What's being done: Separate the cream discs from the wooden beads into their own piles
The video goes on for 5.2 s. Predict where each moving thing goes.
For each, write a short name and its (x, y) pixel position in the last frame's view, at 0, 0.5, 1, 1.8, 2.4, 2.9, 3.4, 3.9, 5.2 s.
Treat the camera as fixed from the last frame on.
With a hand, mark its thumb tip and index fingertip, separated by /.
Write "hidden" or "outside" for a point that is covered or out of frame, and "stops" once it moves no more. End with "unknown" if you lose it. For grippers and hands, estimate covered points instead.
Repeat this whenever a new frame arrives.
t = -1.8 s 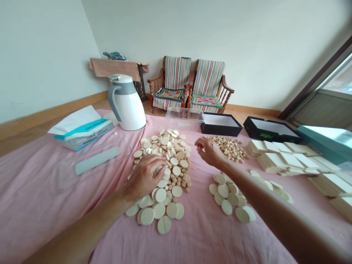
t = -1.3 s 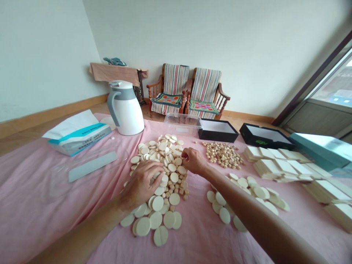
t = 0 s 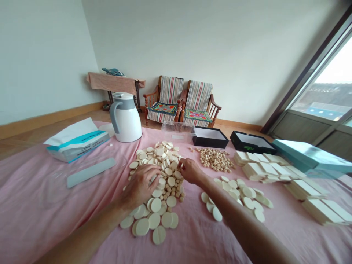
right hand: (183, 169)/(179, 167) (200, 163)/(194, 159) (190, 190)/(184, 187) (189, 189)/(184, 188) (191, 150)/(188, 148) (192, 152)/(189, 153) (186, 168)/(183, 168) (183, 173)/(181, 171) (185, 169)/(183, 167)

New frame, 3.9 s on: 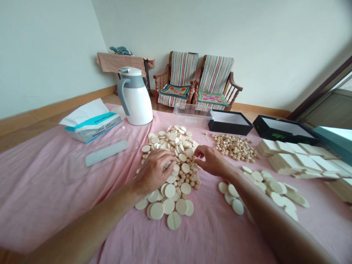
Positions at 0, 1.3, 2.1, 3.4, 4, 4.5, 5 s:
cream wooden disc: (200, 165) (200, 165) (200, 165) (200, 165) (202, 166) (204, 167) (238, 174)
right hand: (198, 160)/(196, 158) (200, 156)/(198, 154) (198, 157)/(194, 155) (203, 136)/(199, 134) (200, 160)/(196, 162) (205, 170)/(201, 163) (237, 179)/(230, 174)

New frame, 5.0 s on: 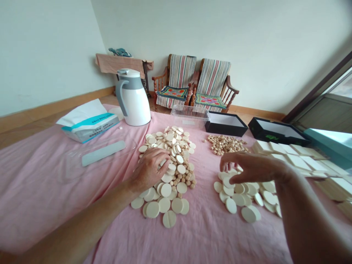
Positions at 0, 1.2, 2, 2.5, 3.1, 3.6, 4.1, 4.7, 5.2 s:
cream wooden disc: hidden hidden (208, 156) (209, 188) stops
small wooden bead: hidden hidden hidden hidden hidden (188, 162) (223, 146) hidden hidden
right hand: (231, 178)/(224, 173) (218, 165)/(216, 170) (212, 160)/(205, 157) (192, 144)/(187, 143) (212, 147)/(207, 146) (191, 164)/(187, 162) (223, 146)/(220, 145) (218, 152)/(211, 149) (214, 153)/(208, 152)

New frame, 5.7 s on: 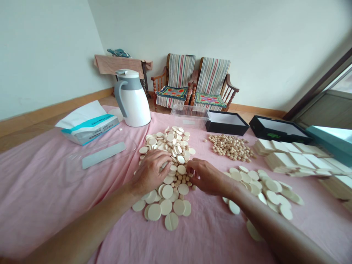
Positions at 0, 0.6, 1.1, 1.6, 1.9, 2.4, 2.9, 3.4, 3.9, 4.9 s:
small wooden bead: (190, 175) (215, 149) hidden hidden hidden hidden hidden hidden hidden hidden
small wooden bead: hidden hidden hidden hidden (192, 183) (213, 158) (227, 163) (227, 163) (227, 163) hidden
right hand: (195, 178)/(189, 176) (219, 152)/(215, 152) (206, 174)/(201, 174) (202, 175)/(202, 175) (197, 186)/(196, 185) (214, 158)/(214, 159) (190, 167)/(185, 168) (213, 150)/(207, 146) (191, 164)/(185, 163) (201, 160)/(195, 162)

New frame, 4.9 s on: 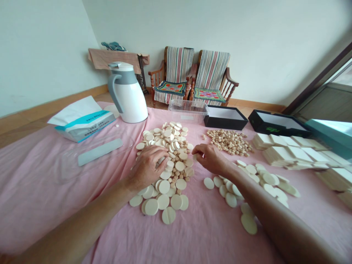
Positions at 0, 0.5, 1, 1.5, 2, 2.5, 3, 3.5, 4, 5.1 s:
cream wooden disc: hidden hidden hidden (196, 155) (203, 160) (208, 161) hidden hidden hidden hidden
right hand: (198, 155)/(192, 157) (227, 156)/(222, 156) (212, 144)/(205, 141) (195, 156)/(190, 148) (216, 153)/(210, 157) (215, 166)/(206, 162) (199, 160)/(193, 160) (195, 158)/(191, 159) (214, 148)/(208, 148) (187, 159)/(182, 160)

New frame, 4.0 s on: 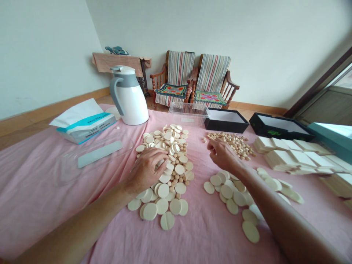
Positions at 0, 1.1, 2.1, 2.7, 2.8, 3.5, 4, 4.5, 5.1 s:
cream wooden disc: hidden hidden (191, 168) (206, 170) stops
left hand: (167, 161)/(170, 160) (166, 161)/(171, 159) (167, 161)/(171, 159) (167, 161)/(170, 159) (167, 161)/(170, 160) (167, 161)/(170, 161) (172, 162)/(175, 161) (172, 205)/(183, 184) (178, 172)/(182, 165)
right hand: (214, 152)/(209, 151) (187, 162)/(182, 163) (191, 166)/(184, 166) (199, 156)/(192, 155) (193, 161)/(185, 160) (213, 146)/(209, 142) (203, 191)/(198, 193) (204, 191)/(198, 194) (207, 191)/(201, 196)

